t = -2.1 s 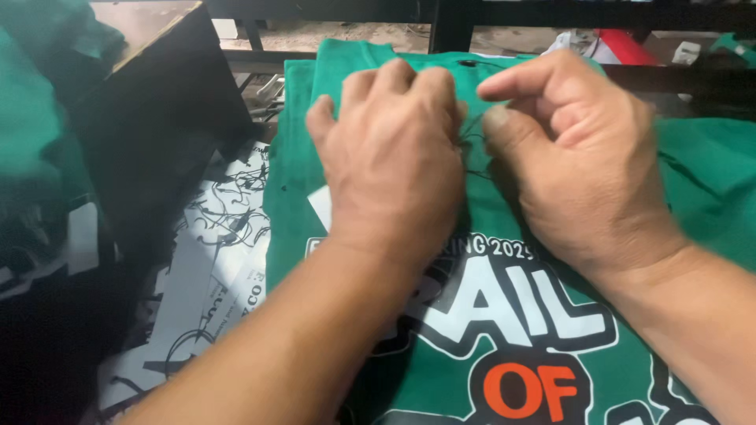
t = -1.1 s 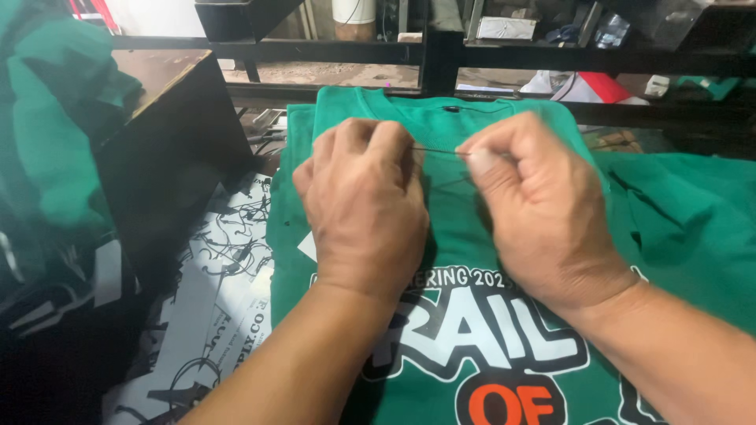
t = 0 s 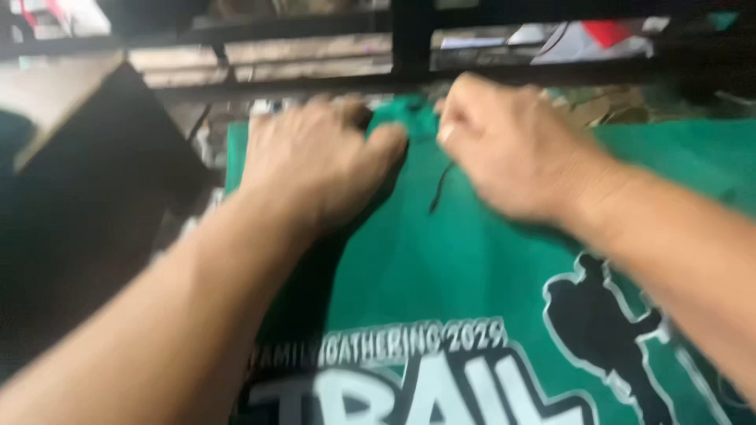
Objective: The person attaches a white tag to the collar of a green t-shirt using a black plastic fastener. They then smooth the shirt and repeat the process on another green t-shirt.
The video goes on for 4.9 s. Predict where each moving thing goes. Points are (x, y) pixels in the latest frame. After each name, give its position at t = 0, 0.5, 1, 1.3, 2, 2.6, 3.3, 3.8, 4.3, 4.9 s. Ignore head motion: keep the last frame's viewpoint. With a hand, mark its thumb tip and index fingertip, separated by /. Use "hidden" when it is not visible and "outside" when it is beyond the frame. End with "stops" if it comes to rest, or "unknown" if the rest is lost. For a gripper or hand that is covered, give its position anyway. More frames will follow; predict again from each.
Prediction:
green printed t-shirt: (419, 307) (415, 292) (441, 272) (448, 264) (429, 278) stops
white paper hang tag: hidden hidden hidden hidden hidden (333, 193) (391, 165) (390, 161) (397, 168) (395, 165)
black string fastener: (442, 183) (441, 188) (456, 173) (461, 110) (401, 89) (392, 113) (409, 95) (404, 100) (415, 100) (410, 98)
left hand: (392, 134)/(367, 138) (391, 133)/(362, 128) (369, 131)/(344, 139) (410, 100)/(382, 103) (375, 100)/(365, 135) (297, 55)/(315, 42) (387, 86)/(381, 109) (361, 61)/(364, 63) (400, 108)/(390, 118) (385, 97)/(380, 119)
right hand: (446, 128)/(454, 133) (450, 126)/(466, 143) (471, 94)/(477, 114) (488, 93)/(493, 103) (423, 75)/(423, 84) (426, 91)/(423, 81) (424, 89)/(437, 81) (432, 83)/(443, 75) (427, 85)/(440, 79) (426, 74)/(438, 87)

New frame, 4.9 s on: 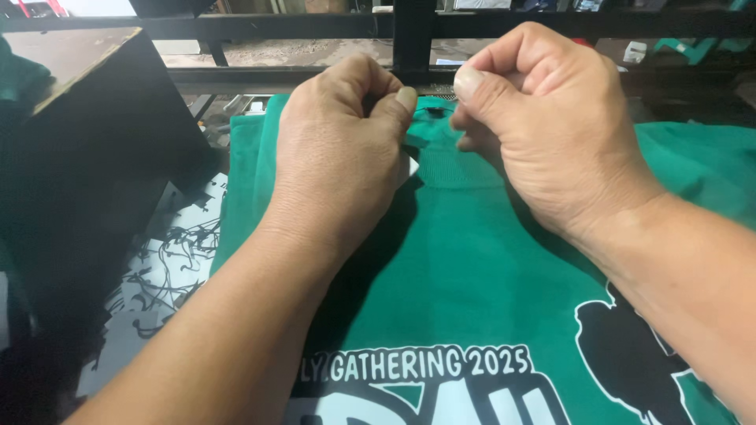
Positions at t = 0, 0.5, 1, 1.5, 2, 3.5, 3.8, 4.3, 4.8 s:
white paper hang tag: (411, 168) (408, 177) (380, 180) (376, 185) (400, 156) (373, 186) (371, 183) (410, 155) (409, 161)
black string fastener: (435, 97) (443, 130) (382, 162) (399, 131) (408, 113) (413, 113) (404, 120) (418, 120) (420, 118)
left hand: (407, 93)/(399, 116) (443, 115)/(436, 128) (358, 74)/(360, 93) (392, 91)/(383, 108) (393, 99)/(389, 122) (409, 103)/(399, 117) (404, 99)/(392, 115) (404, 116)/(407, 120) (406, 119)/(409, 129)
right hand: (454, 72)/(466, 87) (440, 91)/(461, 83) (468, 67)/(473, 45) (439, 123)/(440, 129) (444, 120)/(448, 124) (447, 115)/(451, 124) (450, 113)/(454, 120) (445, 118)/(450, 125) (446, 118)/(450, 125)

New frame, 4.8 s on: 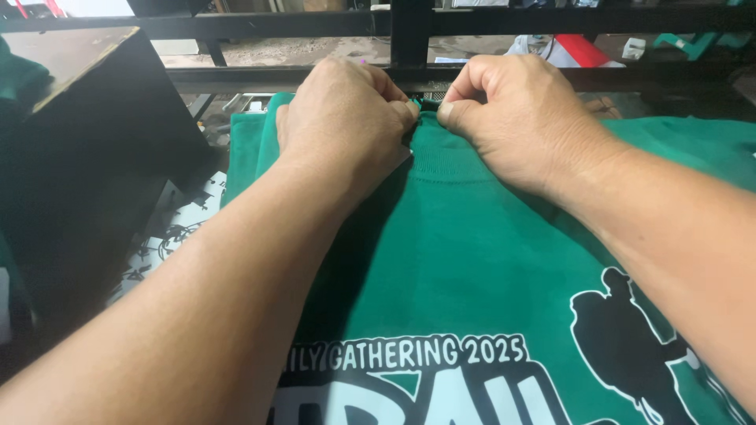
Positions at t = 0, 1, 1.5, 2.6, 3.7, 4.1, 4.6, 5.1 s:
white paper hang tag: (408, 155) (369, 175) (368, 179) (398, 151) (380, 170) (349, 199) (382, 172) (381, 175)
black string fastener: (418, 111) (410, 115) (413, 105) (417, 115) (411, 127) stops
left hand: (405, 113)/(408, 123) (404, 97)/(401, 110) (409, 105)/(404, 118) (405, 106)/(403, 118) (406, 90)/(401, 103) (399, 87)/(399, 89) (397, 96)/(396, 106) (398, 97)/(396, 113)
right hand: (444, 111)/(448, 118) (437, 100)/(429, 71) (432, 102)/(435, 94) (430, 94)/(432, 94) (454, 108)/(444, 113) (458, 120)/(446, 125) (450, 114)/(445, 123) (439, 117)/(443, 127)

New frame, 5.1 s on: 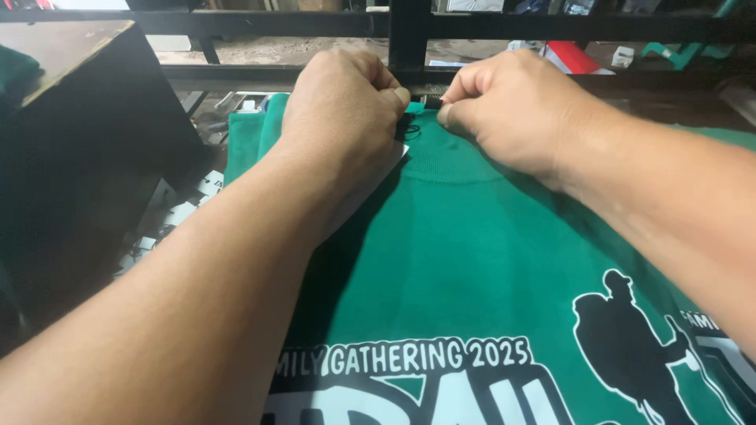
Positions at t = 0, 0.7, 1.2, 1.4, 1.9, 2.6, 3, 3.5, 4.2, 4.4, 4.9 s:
white paper hang tag: (380, 176) (370, 183) (373, 183) (371, 182) (363, 187) (358, 192) (361, 190) (363, 188) (356, 197) (351, 194) (360, 187)
left hand: (398, 99)/(396, 114) (402, 96)/(396, 112) (404, 99)/(400, 112) (397, 96)/(396, 105) (401, 96)/(403, 101) (410, 94)/(408, 104) (414, 98)/(409, 108) (399, 83)/(385, 103) (400, 87)/(392, 104) (413, 82)/(396, 100) (396, 107)/(397, 92)
right hand: (439, 119)/(443, 130) (450, 97)/(444, 110) (444, 103)/(444, 113) (445, 103)/(442, 112) (444, 99)/(441, 94) (436, 96)/(441, 95) (421, 106)/(427, 100) (433, 114)/(448, 127) (451, 102)/(447, 111) (456, 95)/(452, 105) (454, 95)/(451, 104)

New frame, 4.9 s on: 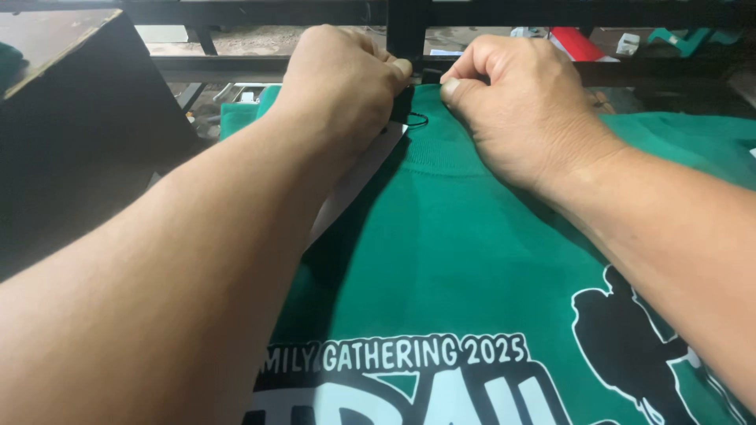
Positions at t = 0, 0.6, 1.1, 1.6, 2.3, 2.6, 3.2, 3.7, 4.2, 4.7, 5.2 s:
white paper hang tag: (357, 181) (355, 180) (354, 180) (361, 179) (365, 177) (369, 174) (374, 173) (395, 150) (407, 148) stops
left hand: (392, 98)/(393, 82) (416, 71)/(401, 85) (408, 72)/(391, 92) (405, 65)/(385, 89) (400, 67)/(385, 92) (403, 69)/(388, 90) (405, 72)/(396, 87) (401, 76)/(391, 103) stops

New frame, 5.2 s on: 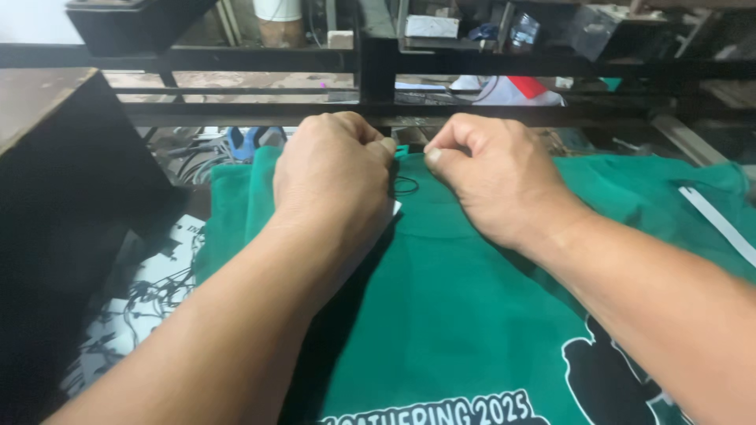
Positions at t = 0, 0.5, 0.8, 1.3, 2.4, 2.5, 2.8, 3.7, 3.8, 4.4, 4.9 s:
white paper hang tag: (395, 209) (392, 209) (349, 248) (353, 243) (386, 204) (390, 202) (391, 200) (392, 198) (393, 199) (392, 203) (374, 219)
left hand: (389, 144)/(383, 168) (386, 141)/(385, 164) (398, 141)/(389, 152) (390, 138)/(376, 160) (396, 137)/(391, 148) (397, 142)/(391, 154) (397, 141)/(389, 154) (399, 143)/(395, 150) (398, 144)/(396, 154) (406, 146)/(401, 157) (399, 131)/(395, 147)

